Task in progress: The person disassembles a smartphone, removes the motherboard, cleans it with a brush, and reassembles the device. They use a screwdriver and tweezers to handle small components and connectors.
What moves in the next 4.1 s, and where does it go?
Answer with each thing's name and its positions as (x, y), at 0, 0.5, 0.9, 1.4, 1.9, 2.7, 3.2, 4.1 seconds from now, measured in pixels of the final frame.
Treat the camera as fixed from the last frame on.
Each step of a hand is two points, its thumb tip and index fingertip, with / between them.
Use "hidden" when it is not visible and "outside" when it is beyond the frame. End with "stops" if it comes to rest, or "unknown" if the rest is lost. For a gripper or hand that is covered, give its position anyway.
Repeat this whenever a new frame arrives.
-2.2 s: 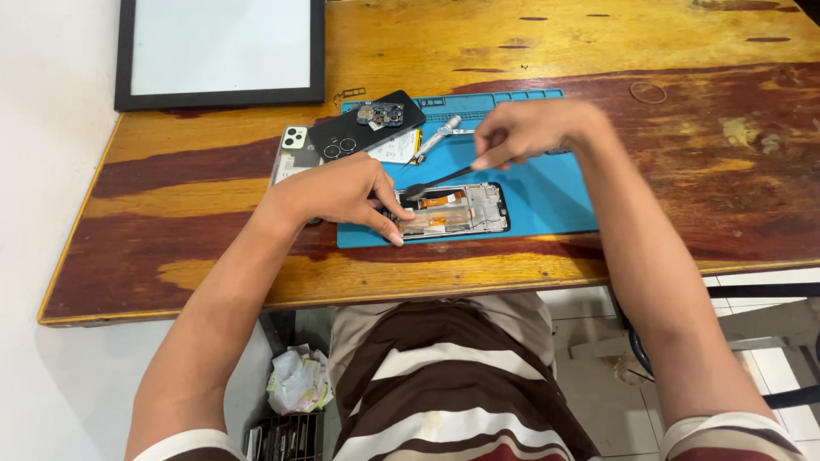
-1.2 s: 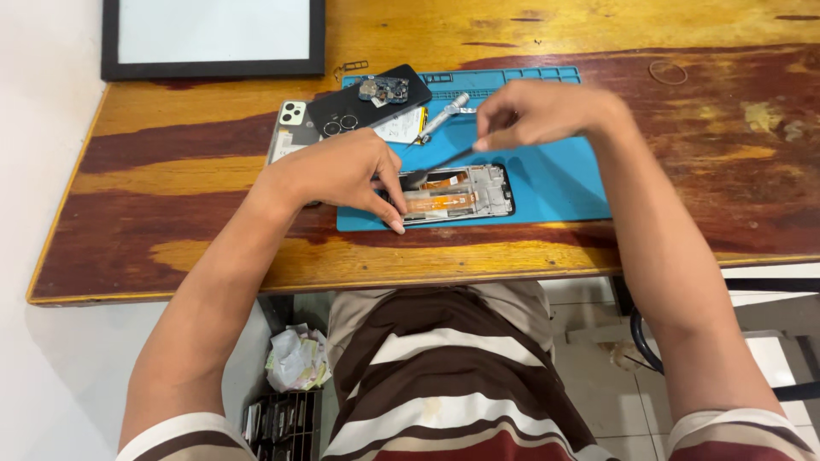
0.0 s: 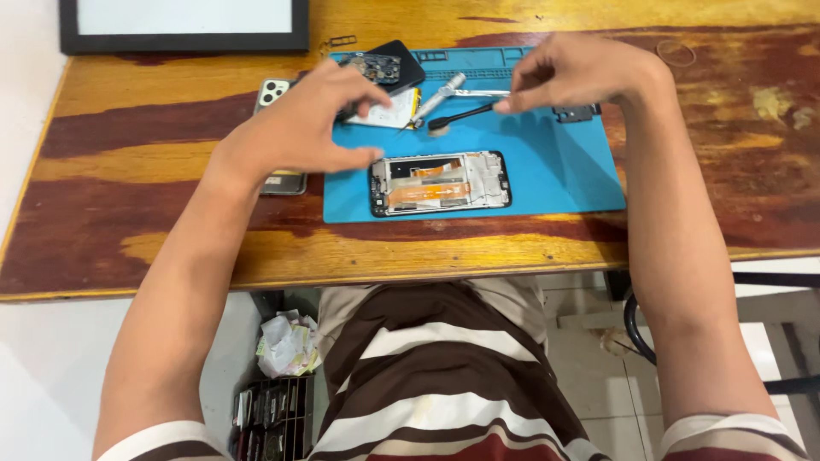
black-handled cleaning brush: (471, 114) (490, 144) (506, 145) (501, 148) stops
phone motherboard: (375, 68) (375, 68) (398, 89) (399, 88) (395, 78) (501, 135) (500, 147) (492, 176)
left hand: (380, 154)/(383, 111) (390, 102)/(357, 38) (394, 105)/(381, 82) (393, 96)/(389, 86) (385, 78)/(385, 72) (461, 186)/(452, 131) (462, 218)/(472, 188) (459, 216)/(466, 187)
right hand: (503, 116)/(522, 107) (500, 130)/(516, 111) (499, 130)/(512, 105) (498, 131)/(510, 102) (486, 105)/(490, 78) (508, 134)/(494, 118) (512, 145)/(491, 136) (490, 162)/(476, 147)

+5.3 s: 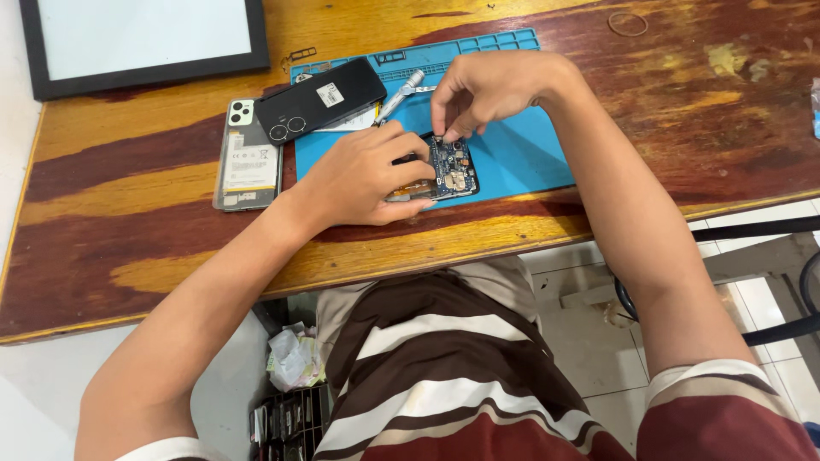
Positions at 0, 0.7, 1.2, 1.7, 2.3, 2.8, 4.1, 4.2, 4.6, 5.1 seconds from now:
phone motherboard: (451, 166) (450, 169) (446, 170) (437, 177) (446, 168) (448, 167) stops
right hand: (450, 140)/(441, 137) (452, 141)/(434, 140) (475, 195)/(475, 175) (481, 195)/(474, 189) (469, 177)/(463, 169) (463, 172)/(434, 137) (467, 137)/(450, 139) (472, 137)/(458, 140) (475, 143)/(459, 145) (477, 141)/(464, 143)

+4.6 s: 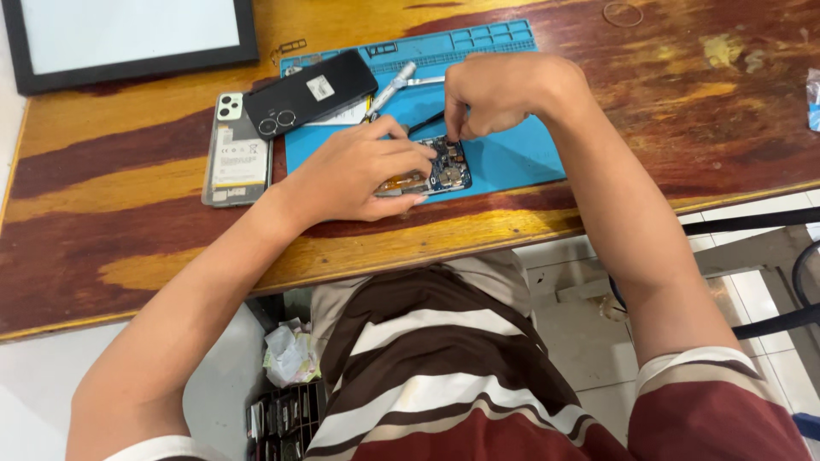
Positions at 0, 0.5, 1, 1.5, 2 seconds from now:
right hand: (471, 135)/(455, 137) (474, 133)/(461, 135) (476, 132)/(461, 134) (469, 145)/(466, 132) (459, 178)/(460, 164)

